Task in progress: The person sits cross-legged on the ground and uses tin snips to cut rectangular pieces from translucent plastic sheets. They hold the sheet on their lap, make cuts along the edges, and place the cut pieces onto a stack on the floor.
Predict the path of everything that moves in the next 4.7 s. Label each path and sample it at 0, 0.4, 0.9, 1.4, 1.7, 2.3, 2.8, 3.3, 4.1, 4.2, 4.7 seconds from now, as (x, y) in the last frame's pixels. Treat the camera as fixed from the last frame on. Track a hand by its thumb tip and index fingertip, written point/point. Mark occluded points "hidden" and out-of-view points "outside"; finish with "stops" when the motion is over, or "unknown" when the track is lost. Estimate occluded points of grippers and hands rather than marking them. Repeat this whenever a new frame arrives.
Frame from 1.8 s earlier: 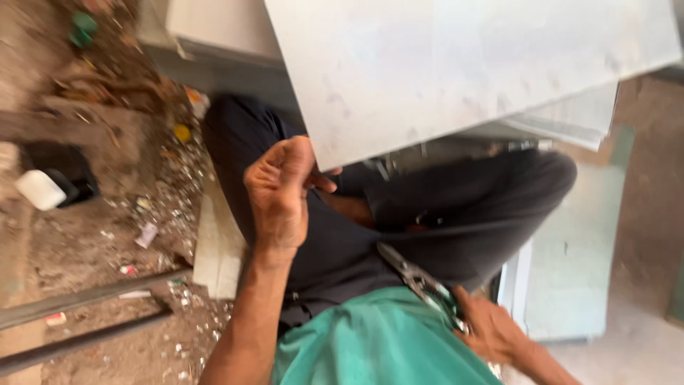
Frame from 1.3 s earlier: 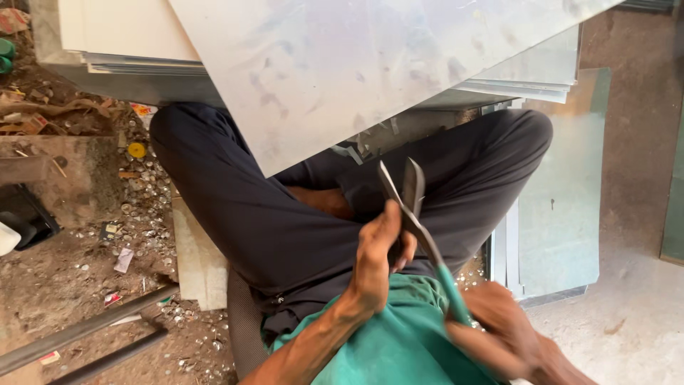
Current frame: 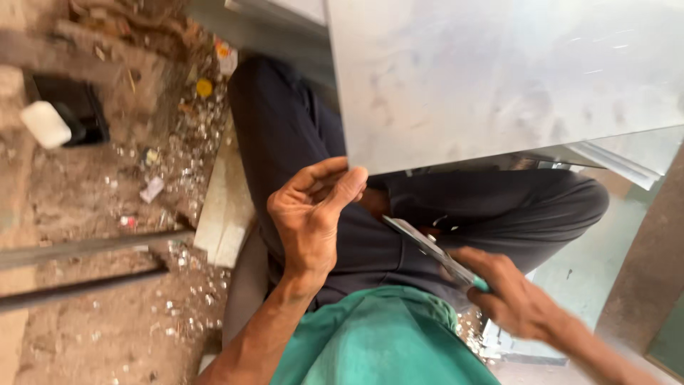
green-handled tin snips: (436, 252) (435, 212) (468, 232) (448, 280) (480, 278) (463, 258) (506, 289) (483, 251) (455, 251) stops
narrow silvery sheet: (502, 75) (446, 63) (501, 83) (469, 103) (547, 114) (542, 130) (489, 103) (496, 107) (456, 107) (451, 103) (439, 90)
left hand: (358, 173)/(354, 160) (351, 173)/(334, 161) (364, 170)/(365, 157) (452, 150)/(450, 136) (466, 186)/(471, 176) (464, 182)/(460, 183) (482, 167)/(476, 183) (514, 187)/(508, 177) (415, 185)/(392, 163) (414, 186)/(384, 163) (412, 187)/(379, 167)
right hand: (472, 295)/(452, 255) (489, 264)/(450, 223) (516, 269)/(519, 257) (471, 327)/(464, 322) (491, 336)/(466, 302) (469, 308)/(457, 295) (484, 341)/(472, 303) (469, 303)/(460, 284) (484, 331)/(439, 263) (477, 326)/(436, 256) (479, 312)/(465, 296)

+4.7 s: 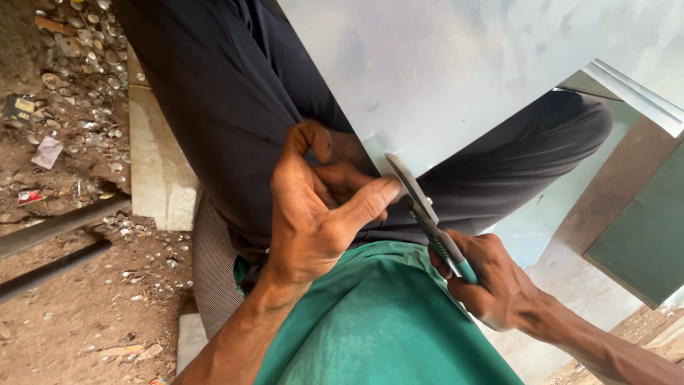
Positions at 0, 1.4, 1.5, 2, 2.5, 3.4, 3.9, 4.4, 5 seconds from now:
green-handled tin snips: (430, 221) (477, 188) (478, 182) (475, 175) (462, 213) (481, 223) (486, 198) (468, 195) (473, 198)
narrow silvery sheet: (438, 59) outside outside (453, 3) (438, 13) (414, 26) (393, 17) (398, 24) outside
left hand: (388, 184)/(339, 153) (534, 127)/(528, 118) (534, 130)/(526, 124) (539, 132)/(532, 120) (516, 151)/(506, 133) (450, 149)/(425, 150) (417, 149)/(410, 147) (418, 165)/(375, 125) (388, 58)/(378, 63)
right hand: (461, 291)/(445, 269) (447, 260)/(434, 209) (445, 250)/(435, 211) (440, 243)/(428, 221) (450, 288)/(431, 225) (483, 281)/(460, 244) (512, 266)/(477, 220) (518, 262)/(478, 216) (483, 246)/(481, 237)

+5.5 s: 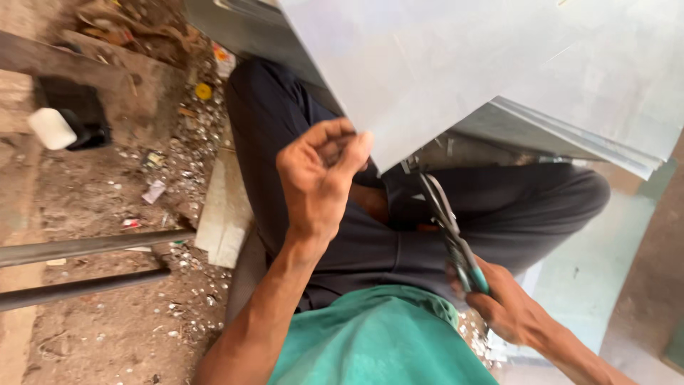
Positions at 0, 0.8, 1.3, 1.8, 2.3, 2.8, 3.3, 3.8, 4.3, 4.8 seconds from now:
green-handled tin snips: (452, 235) (458, 227) (443, 250) (446, 244) (446, 251) (461, 240) (467, 243) (436, 269) (411, 234) (461, 255)
narrow silvery sheet: (417, 53) (421, 92) (417, 85) (428, 86) (404, 64) (447, 86) (462, 91) (400, 88) (418, 103) (414, 101)
left hand: (360, 137)/(354, 122) (396, 158)/(398, 157) (474, 186)/(474, 178) (482, 190)/(482, 180) (476, 167)/(464, 176) (501, 176)/(502, 169) (520, 187)/(521, 181) (415, 153)/(414, 150) (370, 192)/(351, 141) (412, 203)/(412, 169)
right hand: (472, 299)/(452, 276) (489, 282)/(478, 274) (433, 311)/(421, 261) (433, 295)/(425, 268) (450, 293)/(449, 288) (433, 291)/(427, 258) (448, 288)/(444, 274) (451, 339)/(425, 291) (445, 307)/(411, 263) (471, 324)/(452, 288)

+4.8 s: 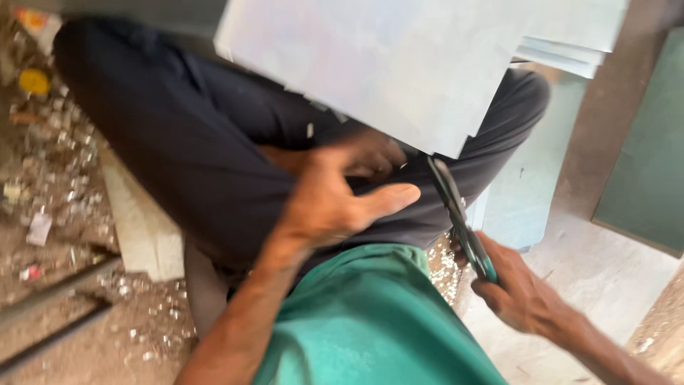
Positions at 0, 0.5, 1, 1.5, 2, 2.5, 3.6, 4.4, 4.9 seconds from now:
green-handled tin snips: (460, 219) (423, 216) (406, 224) (427, 254) stops
narrow silvery sheet: (379, 53) (514, 82) (551, 29) outside outside outside outside outside outside
wide silvery sheet with trimmed corners: hidden hidden hidden hidden hidden outside (567, 194) (577, 194) (570, 194)
left hand: (397, 182)/(391, 141) (394, 147)/(392, 118) (390, 157)/(393, 125) unknown
right hand: (478, 290)/(454, 254) (447, 294)/(414, 252) (445, 275)/(436, 270) (476, 210)/(465, 189) (663, 28)/(648, 5) outside (572, 300)/(574, 291) (513, 190)/(534, 177) (422, 260)/(428, 243)

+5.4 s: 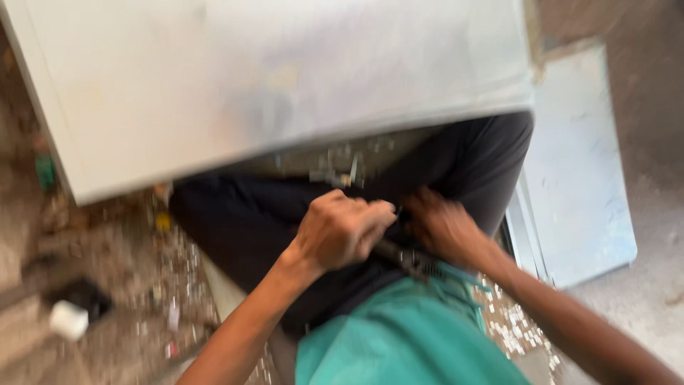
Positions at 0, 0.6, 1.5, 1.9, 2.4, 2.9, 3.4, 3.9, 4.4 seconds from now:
green-handled tin snips: (417, 262) (417, 262) (444, 276) (423, 241) (376, 237) (387, 233) (425, 218) (429, 229) (433, 221)
silvery sheet with brown smear: (278, 70) (278, 70) (278, 70) (310, 106) (321, 130) (320, 145) (263, 170) (301, 164) (301, 162)
left hand: (374, 211)/(377, 206) (352, 203)/(355, 182) (194, 182)/(148, 174) (224, 224)/(243, 236) (297, 217)/(306, 204) (281, 195)/(298, 207) (338, 196)/(352, 203) (387, 191)/(386, 184) (390, 195)/(391, 190)
right hand: (411, 236)/(409, 221) (409, 194)/(403, 174) (504, 294)/(484, 273) (461, 299)/(440, 290) (431, 300)/(398, 273) (435, 284)/(426, 278) (445, 288)/(421, 258) (441, 289)/(415, 250) (438, 279)/(420, 261)

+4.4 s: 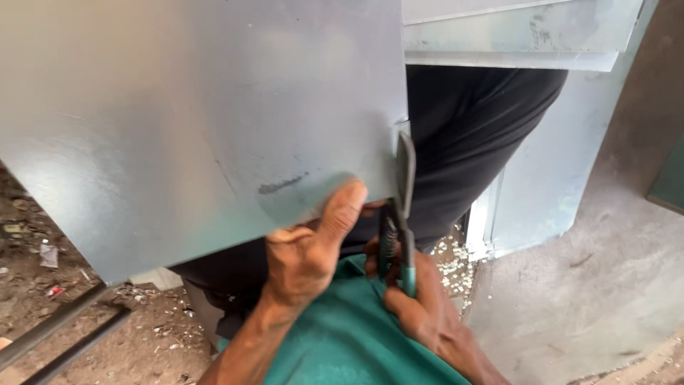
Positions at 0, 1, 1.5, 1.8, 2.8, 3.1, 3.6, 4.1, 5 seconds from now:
green-handled tin snips: (400, 219) (311, 233) (290, 243) (308, 227) (367, 223) (411, 233) (461, 214) (410, 238) (404, 241)
silvery sheet with brown smear: (214, 118) (202, 90) (233, 79) (247, 77) (299, 92) (254, 76) (190, 87) (245, 85) (242, 111)
left hand: (354, 197)/(357, 188) (130, 250)/(110, 207) (146, 252)/(132, 213) (155, 243)/(141, 207) (274, 209)/(263, 185) (264, 192)/(238, 155) (191, 202)/(220, 200) (390, 186)/(399, 171) (396, 192)/(389, 182)
right hand: (391, 293)/(373, 264) (378, 313)/(338, 268) (356, 328)/(314, 272) (362, 298)/(350, 274) (391, 299)/(380, 278) (427, 299)/(414, 290) (434, 281)/(416, 259) (402, 309)/(385, 262) (402, 305)/(392, 287)

